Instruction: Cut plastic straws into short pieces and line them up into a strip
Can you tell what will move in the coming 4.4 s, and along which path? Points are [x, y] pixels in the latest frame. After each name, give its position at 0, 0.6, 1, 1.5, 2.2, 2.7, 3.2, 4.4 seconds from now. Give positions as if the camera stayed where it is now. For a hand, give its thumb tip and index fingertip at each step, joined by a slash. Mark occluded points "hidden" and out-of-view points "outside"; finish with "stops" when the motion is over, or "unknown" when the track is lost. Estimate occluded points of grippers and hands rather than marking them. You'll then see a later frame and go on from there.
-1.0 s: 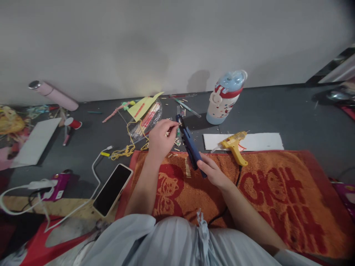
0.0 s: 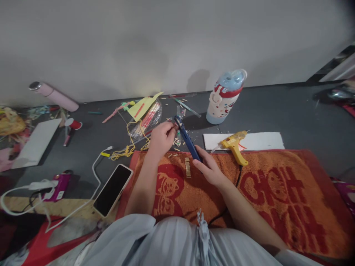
right hand: [193, 160]/[190, 146] [193, 158]/[190, 147] [193, 157]/[189, 150] [192, 162]/[190, 147] [191, 161]/[189, 149] [192, 159]/[189, 148] [197, 159]/[191, 160] [196, 158]/[190, 151]

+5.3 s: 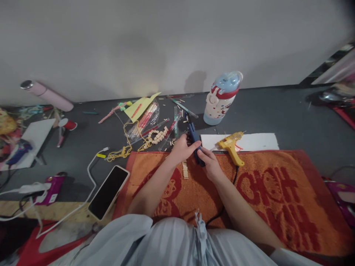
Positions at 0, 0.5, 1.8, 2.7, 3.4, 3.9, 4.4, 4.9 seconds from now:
dark blue cutting pliers: [195, 140] [194, 139] [189, 146] stops
short pale straw piece: [185, 122] [185, 122] [178, 126] stops
left hand: [201, 142]/[195, 138] [200, 142]/[193, 140] [178, 124]/[180, 130] [176, 128]/[178, 130] stops
right hand: [197, 150]/[192, 149] [196, 151]/[192, 151] [196, 157]/[189, 161] [195, 158]/[189, 160] [194, 158]/[190, 162] [194, 158]/[190, 162] [192, 157]/[189, 161] [192, 156]/[190, 161]

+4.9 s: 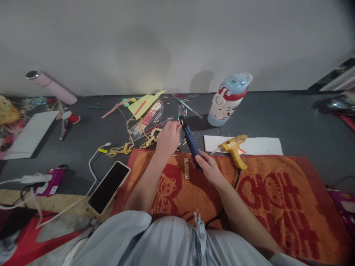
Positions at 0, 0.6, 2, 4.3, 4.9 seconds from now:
right hand: [195, 156]/[193, 161] [195, 158]/[191, 161] [194, 157]/[192, 163] [196, 161]/[189, 161] [195, 161]/[189, 150]

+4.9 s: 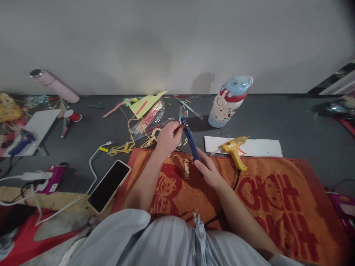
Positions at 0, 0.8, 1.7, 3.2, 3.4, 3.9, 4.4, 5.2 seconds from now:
dark blue cutting pliers: [191, 144] [191, 145] [193, 146] [197, 139] [197, 139] [196, 140] stops
short pale straw piece: [183, 126] [182, 126] [183, 127] [190, 122] [189, 123] [188, 123] [187, 123] [184, 124]
left hand: [182, 128]/[181, 133] [182, 127]/[181, 134] [181, 130]/[181, 136] [205, 144]/[198, 139] [204, 144]/[198, 140] [203, 144]/[196, 141] [203, 143]/[196, 141] [188, 124]/[190, 131]
right hand: [195, 161]/[189, 150] [198, 161]/[189, 153] [199, 159]/[190, 160] [199, 154]/[193, 150] [198, 154]/[193, 151] [198, 153]/[193, 153] stops

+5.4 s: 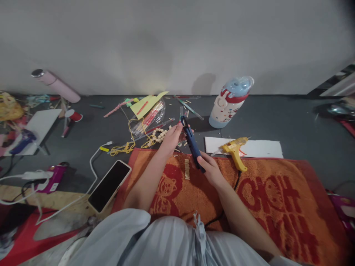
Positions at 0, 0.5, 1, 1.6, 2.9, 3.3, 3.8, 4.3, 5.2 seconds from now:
left hand: [183, 121]/[190, 127] [182, 122]/[188, 127] [183, 122]/[186, 129] [183, 126]/[184, 132] [185, 125]/[187, 130] [184, 126]/[185, 131] [184, 126]/[187, 130] [183, 125]/[182, 130] [184, 128]/[182, 123]
right hand: [197, 157]/[190, 156] [196, 157]/[189, 154] [195, 158]/[190, 150] [194, 161]/[193, 147] [195, 160]/[188, 152] [197, 160]/[189, 162] [196, 161]/[188, 156] unknown

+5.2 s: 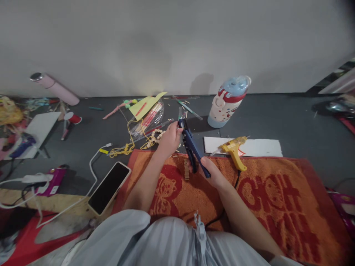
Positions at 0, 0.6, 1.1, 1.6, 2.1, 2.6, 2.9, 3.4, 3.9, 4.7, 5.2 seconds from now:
dark blue cutting pliers: [192, 148] [192, 148] [204, 139] [202, 140] [201, 141] [194, 145] [194, 145] [193, 145] [191, 145] [196, 140] [195, 140]
short pale straw piece: hidden hidden hidden hidden hidden [180, 124] [182, 123] [184, 127] [182, 126] [188, 124] [187, 124]
left hand: [182, 128]/[181, 123] [178, 127]/[180, 125] [180, 135]/[182, 135] [185, 137]/[183, 137] [183, 133]/[183, 135] [181, 126]/[179, 125] [181, 125]/[180, 124] [183, 128]/[184, 127] [181, 127]/[182, 127] [203, 141]/[198, 139] [203, 142]/[197, 140]
right hand: [201, 158]/[189, 163] [202, 158]/[186, 160] [212, 149]/[200, 150] [208, 150]/[197, 150] [207, 151]/[198, 152] [199, 156]/[194, 162] [199, 157]/[193, 163] [199, 157]/[195, 165] [197, 157]/[192, 162] [198, 153]/[194, 152] [198, 154]/[194, 154]

